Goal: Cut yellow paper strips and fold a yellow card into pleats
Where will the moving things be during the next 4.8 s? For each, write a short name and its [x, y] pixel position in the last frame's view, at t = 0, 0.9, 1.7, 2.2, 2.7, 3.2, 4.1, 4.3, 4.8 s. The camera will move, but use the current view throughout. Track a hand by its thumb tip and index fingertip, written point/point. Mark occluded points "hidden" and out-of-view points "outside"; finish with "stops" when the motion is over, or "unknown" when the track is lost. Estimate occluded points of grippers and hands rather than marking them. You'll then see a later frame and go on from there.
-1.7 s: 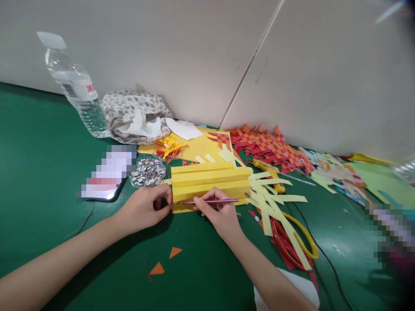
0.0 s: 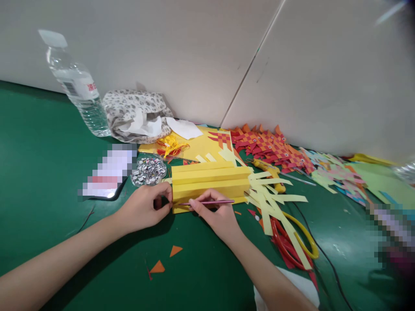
thin pink metal craft tool: [208, 202] [207, 202] [209, 202] [218, 200] [227, 197] [210, 202] [223, 198] [225, 198] [211, 204]
right hand: [191, 201]/[197, 205] [190, 202]/[193, 206] [193, 200]/[197, 205] [201, 198]/[206, 203] [212, 193]/[218, 200] [194, 202]/[199, 206] [209, 195]/[215, 200] [210, 194]/[217, 201] [194, 203]/[197, 207]

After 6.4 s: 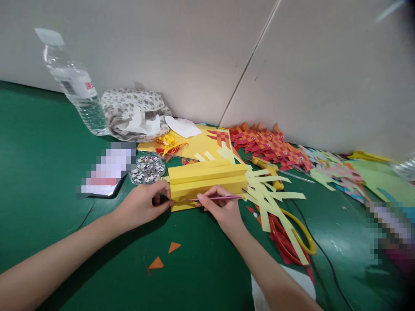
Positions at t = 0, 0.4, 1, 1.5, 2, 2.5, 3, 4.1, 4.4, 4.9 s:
thin pink metal craft tool: [215, 199] [213, 198] [222, 196] [218, 196] [232, 188] [218, 188] [216, 188] [234, 185] [218, 187] [228, 186]
left hand: [169, 202]/[166, 200] [170, 202]/[164, 200] [170, 202]/[164, 200] [171, 201]/[164, 200] [167, 193]/[158, 190] [168, 191]/[155, 191] stops
right hand: [198, 196]/[204, 201] [197, 195]/[202, 201] [206, 193]/[211, 198] [202, 195]/[207, 201] [217, 185]/[221, 190] [203, 187]/[206, 191] [201, 187]/[205, 192] [220, 183]/[225, 187] [204, 187]/[207, 191] [214, 185]/[218, 188]

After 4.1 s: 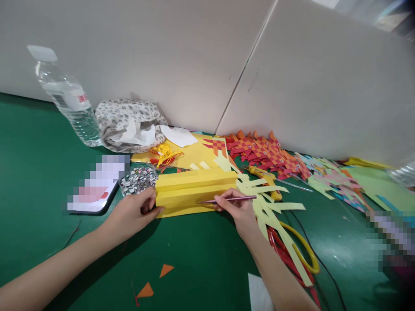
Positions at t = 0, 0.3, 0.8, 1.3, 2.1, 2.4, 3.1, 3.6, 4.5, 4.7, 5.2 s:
thin pink metal craft tool: [229, 200] [212, 203] [222, 201] [229, 201] [224, 205] [223, 204] [223, 207] [208, 206] [218, 204] [220, 204] [217, 207]
left hand: [159, 207]/[146, 208] [159, 208]/[146, 209] [159, 208]/[145, 209] [160, 209]/[147, 209] [166, 211]/[169, 208] [162, 211]/[167, 209] [168, 224]/[179, 219] stops
right hand: [214, 198]/[220, 201] [197, 203]/[201, 207] [208, 200]/[212, 203] [215, 198]/[220, 202] [208, 201]/[214, 207] [209, 200]/[215, 206] [207, 203]/[211, 209] [197, 204]/[197, 207] [208, 201]/[210, 206] [210, 201]/[212, 205] [206, 205]/[205, 208]

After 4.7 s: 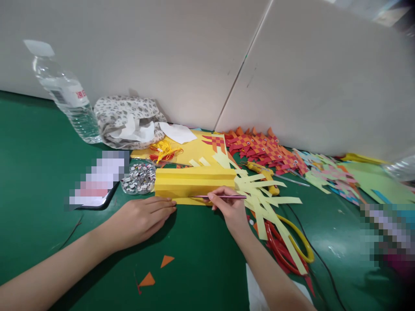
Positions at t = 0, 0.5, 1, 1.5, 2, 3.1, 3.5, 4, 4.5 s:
thin pink metal craft tool: [219, 197] [215, 200] [208, 199] [211, 199] [215, 200] [209, 199] [215, 198] [229, 197] [225, 199]
right hand: [209, 194]/[211, 198] [205, 198]/[204, 200] [199, 198]/[196, 201] [201, 197]/[200, 201] [207, 196]/[206, 201] [200, 198]/[198, 201] [207, 195]/[206, 200] [218, 193]/[217, 197] [218, 196]/[217, 201]

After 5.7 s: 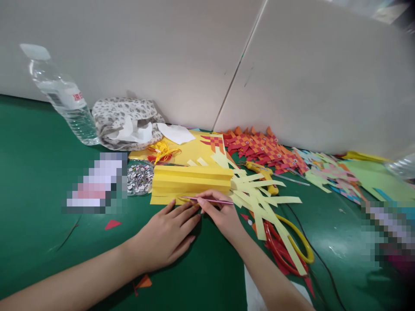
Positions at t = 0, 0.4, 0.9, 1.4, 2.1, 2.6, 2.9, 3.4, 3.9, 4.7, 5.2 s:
right hand: [199, 199]/[196, 200] [196, 201]/[192, 201] [198, 200]/[194, 200] [201, 197]/[200, 200] [195, 200]/[192, 200] [198, 199]/[196, 200] [200, 197]/[198, 200] [205, 196]/[205, 200] [197, 200]/[193, 200] stops

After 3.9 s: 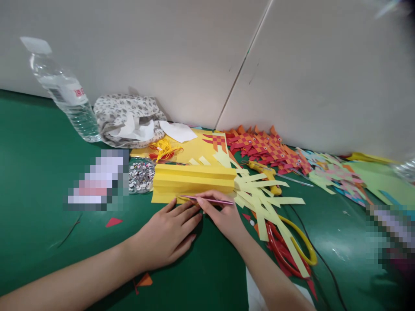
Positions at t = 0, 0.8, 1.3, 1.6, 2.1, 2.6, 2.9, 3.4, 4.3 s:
thin pink metal craft tool: [209, 200] [207, 201] [207, 201] [209, 201] [209, 201] [213, 201] [209, 201] [207, 203] [217, 198]
right hand: [199, 200]/[196, 199] [198, 200]/[194, 200] [199, 200]/[195, 201] [200, 200]/[197, 202] [201, 199]/[198, 201] [204, 199]/[202, 201] [201, 200]/[198, 201] [200, 201]/[196, 202] [207, 197]/[206, 200]

